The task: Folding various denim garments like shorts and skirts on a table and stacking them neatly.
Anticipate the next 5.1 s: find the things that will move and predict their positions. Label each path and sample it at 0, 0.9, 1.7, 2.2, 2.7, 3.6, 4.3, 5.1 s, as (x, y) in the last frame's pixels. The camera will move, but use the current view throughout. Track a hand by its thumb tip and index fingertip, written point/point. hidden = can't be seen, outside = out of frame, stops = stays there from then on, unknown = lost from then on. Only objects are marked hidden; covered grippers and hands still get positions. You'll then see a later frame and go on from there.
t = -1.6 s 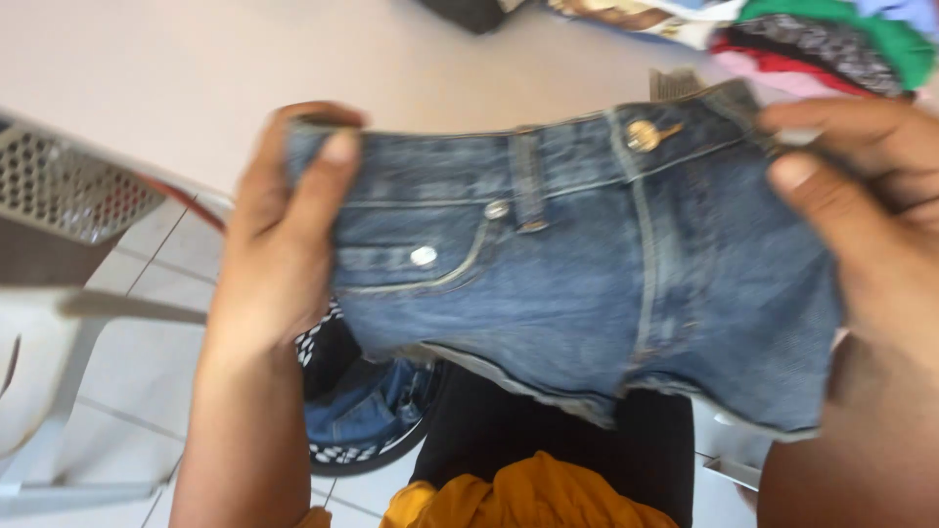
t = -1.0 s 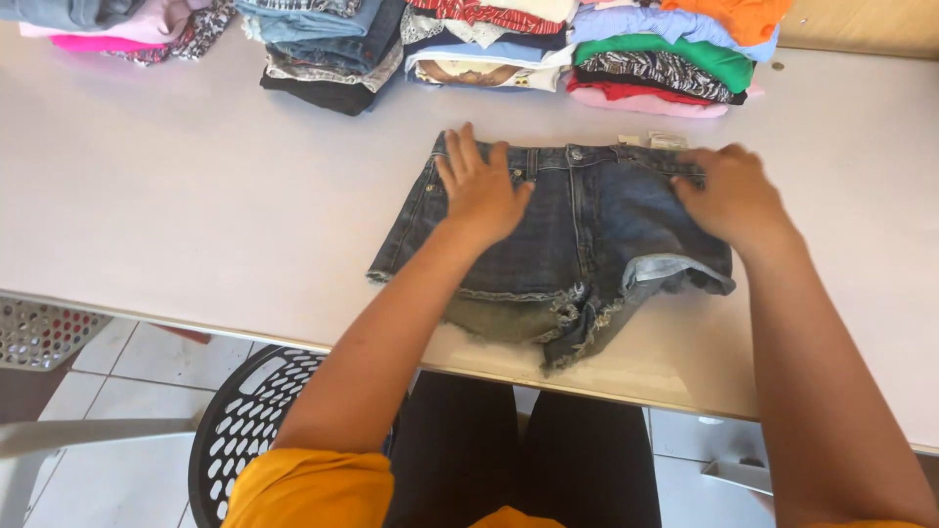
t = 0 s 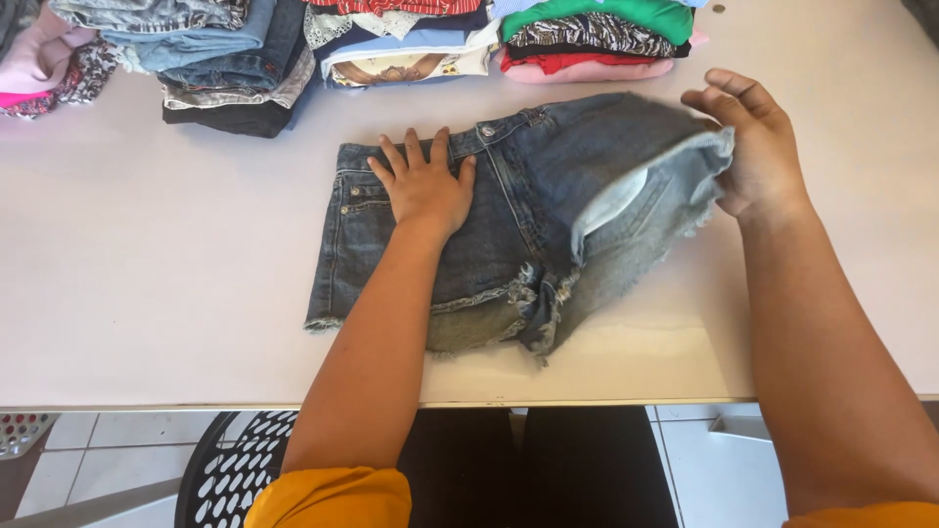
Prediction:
frayed blue denim shorts: (521, 227) (513, 219) (535, 256) (518, 249) (507, 247) (505, 254) stops
left hand: (471, 156)/(442, 129) (447, 169)/(403, 142) (576, 160)/(579, 128) (516, 143)/(481, 103) (528, 146)/(483, 105) (598, 206)/(585, 145) (600, 206)/(598, 159) (513, 122)/(526, 67)
right hand: (707, 97)/(710, 83) (684, 147)/(683, 134) (662, 122)/(648, 93) (588, 214)/(578, 200) (580, 216)/(622, 237) (612, 193)/(611, 194) (588, 112)/(583, 92) (572, 141)/(559, 113)

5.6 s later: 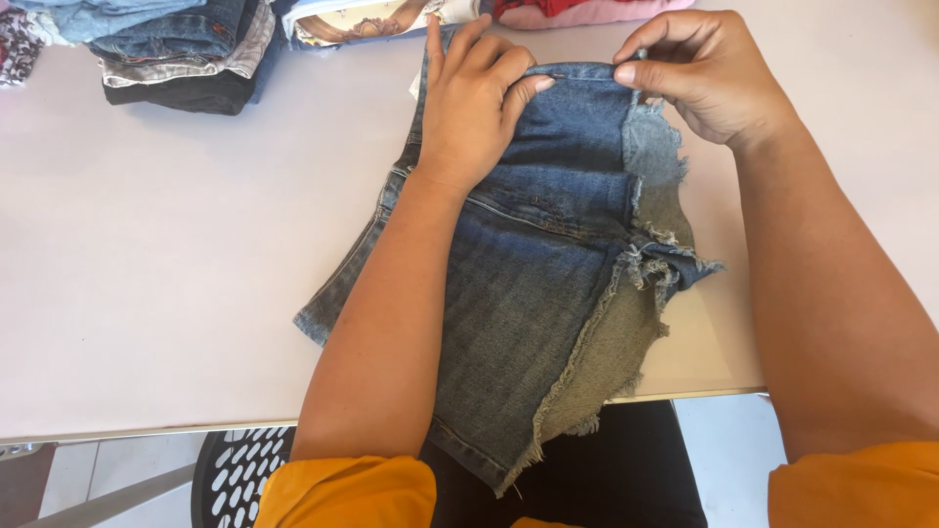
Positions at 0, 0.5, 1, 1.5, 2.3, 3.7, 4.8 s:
frayed blue denim shorts: (514, 242) (514, 241) (523, 227) (521, 229) (526, 204) (531, 224) (546, 221)
left hand: (545, 79)/(520, 82) (541, 55)/(513, 54) (516, 78)/(526, 48) (519, 112)/(512, 72) (466, 117)/(451, 74) (482, 118)/(451, 78) (479, 116)/(447, 79)
right hand: (616, 77)/(619, 61) (647, 14)/(635, 10) (639, 50)/(646, 43) (589, 114)/(601, 89) (606, 118)/(587, 71) (493, 88)/(505, 44) (546, 97)/(565, 54)

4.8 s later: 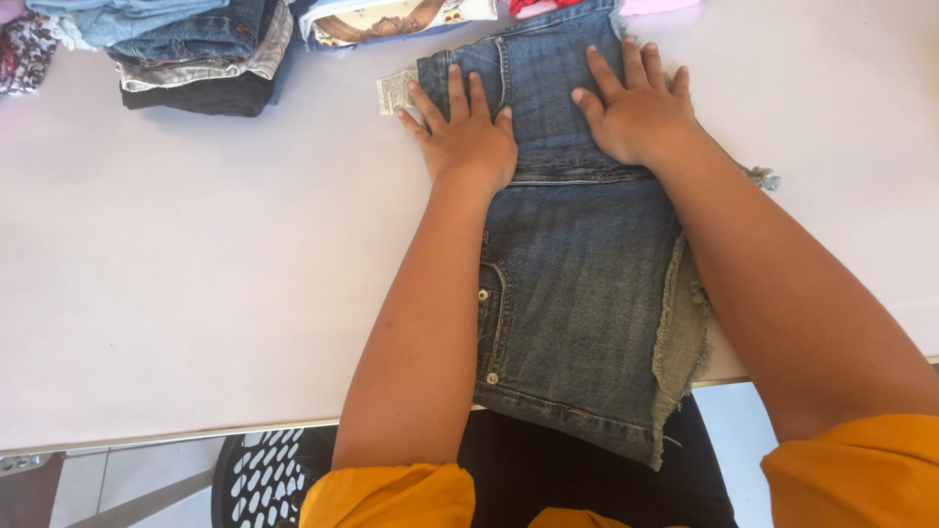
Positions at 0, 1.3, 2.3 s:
frayed blue denim shorts: (572, 213) (567, 213) (578, 172)
left hand: (505, 108)/(470, 73) (511, 108)/(472, 73) (557, 144)/(544, 83)
right hand: (573, 87)/(589, 44) (579, 66)/(604, 27) (534, 95)/(539, 40)

